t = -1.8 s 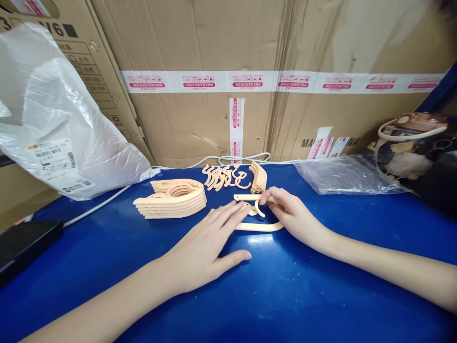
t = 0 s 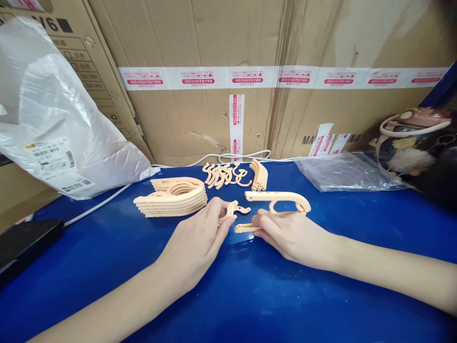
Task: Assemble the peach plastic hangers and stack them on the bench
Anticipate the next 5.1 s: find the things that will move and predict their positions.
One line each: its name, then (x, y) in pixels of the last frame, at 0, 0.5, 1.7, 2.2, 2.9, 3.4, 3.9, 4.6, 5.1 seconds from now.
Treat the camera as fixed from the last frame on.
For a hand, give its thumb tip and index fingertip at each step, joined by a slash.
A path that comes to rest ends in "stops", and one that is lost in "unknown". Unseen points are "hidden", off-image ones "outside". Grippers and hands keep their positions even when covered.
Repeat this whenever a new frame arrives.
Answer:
peach folding hanger body: (280, 207) (277, 208) (274, 211) (273, 213) (273, 213) (272, 213) (261, 206) (261, 217) (259, 209)
small peach hanger clip: (229, 211) (230, 222) (239, 237) (241, 239) (239, 241) (239, 242) (230, 243) (237, 220) (242, 207)
left hand: (233, 217)/(229, 220) (233, 224)/(233, 232) (240, 241)/(231, 247) (237, 242)/(230, 243) (243, 240)/(232, 246) (244, 240)/(231, 247) (240, 242)/(236, 243) (235, 258)/(237, 264) (224, 230)/(246, 230)
right hand: (258, 231)/(258, 231) (258, 241)/(251, 235) (257, 243)/(251, 238) (257, 242)/(253, 241) (257, 242)/(250, 241) (257, 243)/(251, 241) (263, 225)/(258, 226) (262, 200)/(254, 204) (267, 193)/(257, 195)

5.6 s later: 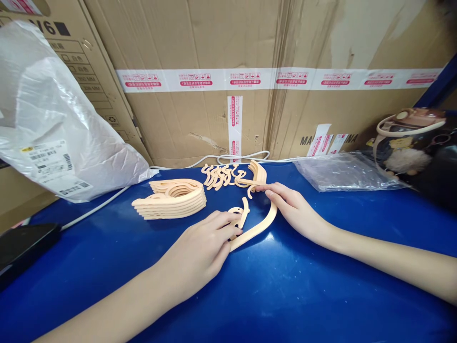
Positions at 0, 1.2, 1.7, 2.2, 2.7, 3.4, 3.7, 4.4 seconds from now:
peach folding hanger body: (258, 212) (250, 216) (258, 245) (244, 260) (236, 262) (235, 245) (236, 240) (239, 232)
small peach hanger clip: (228, 217) (228, 217) (228, 217) (228, 217) (230, 209) (256, 218) (272, 223) (268, 204)
left hand: (227, 234)/(246, 237) (237, 242)/(254, 235) (240, 256)/(260, 263) (234, 241)/(238, 247) (239, 245)/(243, 238) (236, 230)/(240, 233) (229, 231)/(240, 229) (245, 236)/(246, 229)
right hand: (268, 191)/(253, 190) (260, 210)/(251, 212) (257, 210)/(244, 206) (255, 213)/(244, 211) (249, 214)/(248, 213) (267, 236)/(249, 235) (269, 231)/(247, 213) (271, 206)/(272, 218)

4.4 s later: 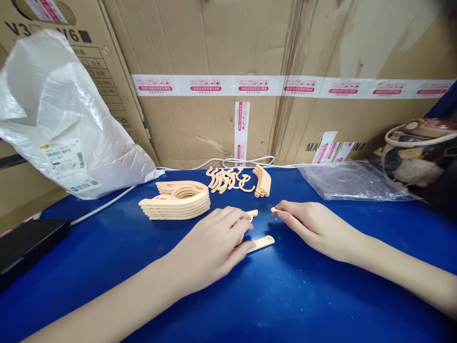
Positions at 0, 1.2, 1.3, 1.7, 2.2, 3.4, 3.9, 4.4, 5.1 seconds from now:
peach folding hanger body: (244, 237) (251, 228) (251, 230) (251, 234) (255, 238) (245, 262) (249, 250) (252, 249) (258, 241)
small peach hanger clip: (275, 211) (284, 224) (284, 226) (279, 232) (288, 242) hidden hidden hidden hidden
left hand: (250, 242)/(250, 234) (257, 242)/(263, 237) (257, 244)/(263, 238) (256, 246)/(261, 243) (257, 250)/(268, 244) (245, 232)/(250, 227) (246, 232)/(256, 227) (228, 228)/(252, 221) (258, 268)/(256, 218)
right hand: (277, 213)/(277, 224) (273, 229)/(282, 244) (274, 231)/(284, 244) (276, 237)/(284, 242) (277, 246)/(288, 244) (294, 309)/(267, 307) (288, 256)/(265, 262) (282, 229)/(270, 230) (272, 275)/(252, 218)

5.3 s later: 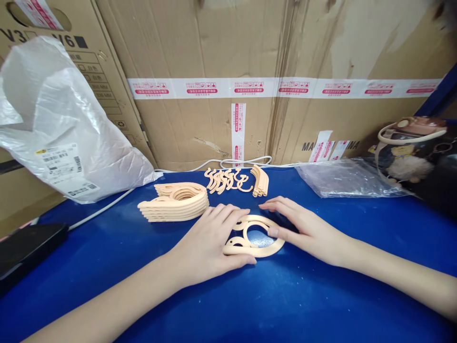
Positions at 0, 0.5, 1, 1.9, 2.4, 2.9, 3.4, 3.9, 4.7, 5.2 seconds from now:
peach folding hanger body: (255, 237) (256, 228) (251, 214) (174, 188) stops
left hand: (257, 261)/(254, 216) (260, 265)/(252, 207) (243, 233)/(248, 192) (177, 194)/(179, 173) (180, 195)/(181, 176) (176, 202)/(179, 177) (176, 202)/(179, 176) (158, 176)/(163, 167) (161, 185)/(164, 180) (157, 181)/(162, 173)
right hand: (269, 235)/(260, 213) (271, 218)/(279, 232) (281, 203)/(275, 225) (274, 251)/(255, 222) stops

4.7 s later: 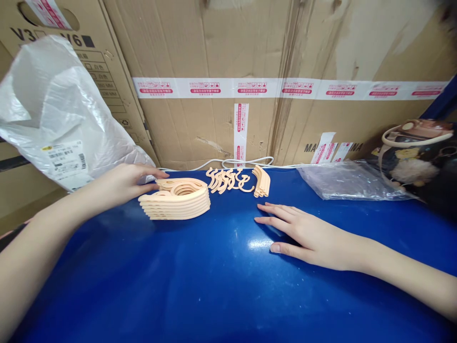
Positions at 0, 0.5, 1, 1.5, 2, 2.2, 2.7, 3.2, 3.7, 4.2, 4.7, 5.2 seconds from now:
pair of curved peach hanger arms: hidden hidden hidden hidden hidden hidden (267, 179) (274, 180) (273, 181) (276, 181) (294, 235) (259, 257)
left hand: (164, 183)/(166, 179) (159, 179)/(164, 172) (151, 205)/(149, 192) (150, 205)/(149, 197) (239, 235)/(253, 222) (245, 254)/(255, 227) (246, 253)/(255, 230) (246, 254)/(255, 230) (247, 253)/(255, 230) (245, 255)/(254, 231) (250, 255)/(251, 213) (245, 263)/(236, 254)

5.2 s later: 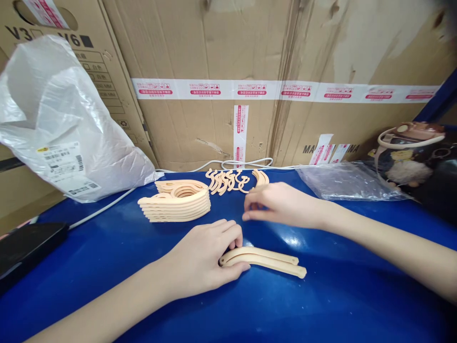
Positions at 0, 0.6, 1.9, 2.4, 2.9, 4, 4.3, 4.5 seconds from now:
peach hanger hook: (243, 184) (243, 184) (272, 230) stops
left hand: (248, 265)/(239, 256) (249, 265)/(236, 257) (251, 261)/(231, 257) (252, 264)/(232, 260) (252, 265)/(231, 258) (248, 192)/(248, 181) (245, 187)/(244, 182) (238, 180)/(237, 182)
right hand: (245, 219)/(251, 215) (245, 192)/(249, 194) (285, 238)/(286, 244) (285, 238)/(284, 243) (285, 234)/(278, 236) (247, 180)/(250, 181) (247, 178)/(248, 179) (247, 171)/(249, 172)

